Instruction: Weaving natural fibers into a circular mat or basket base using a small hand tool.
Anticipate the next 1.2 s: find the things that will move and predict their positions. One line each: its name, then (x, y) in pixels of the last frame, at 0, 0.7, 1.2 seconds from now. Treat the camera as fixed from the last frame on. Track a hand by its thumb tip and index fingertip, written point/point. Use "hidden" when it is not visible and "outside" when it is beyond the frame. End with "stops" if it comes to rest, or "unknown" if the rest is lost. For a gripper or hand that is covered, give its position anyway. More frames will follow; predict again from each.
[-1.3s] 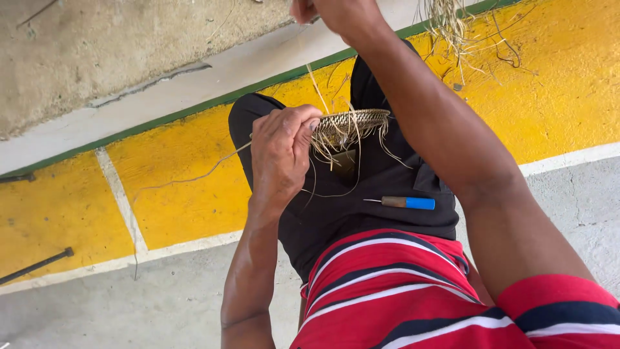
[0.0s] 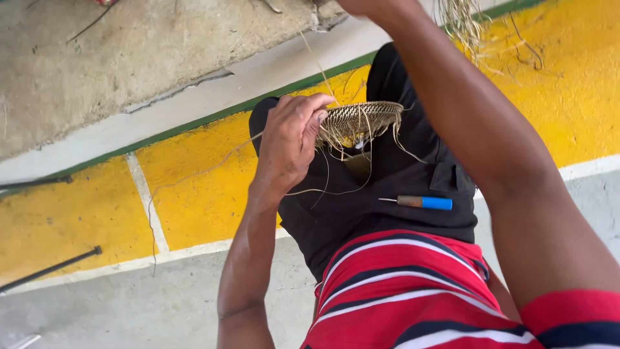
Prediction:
woven fiber basket base: (356, 121) (345, 126) (355, 113)
blue-handled awl: (420, 203) (420, 203) (406, 205)
left hand: (322, 110)/(327, 98) (327, 123)/(325, 109) (338, 121)/(323, 100)

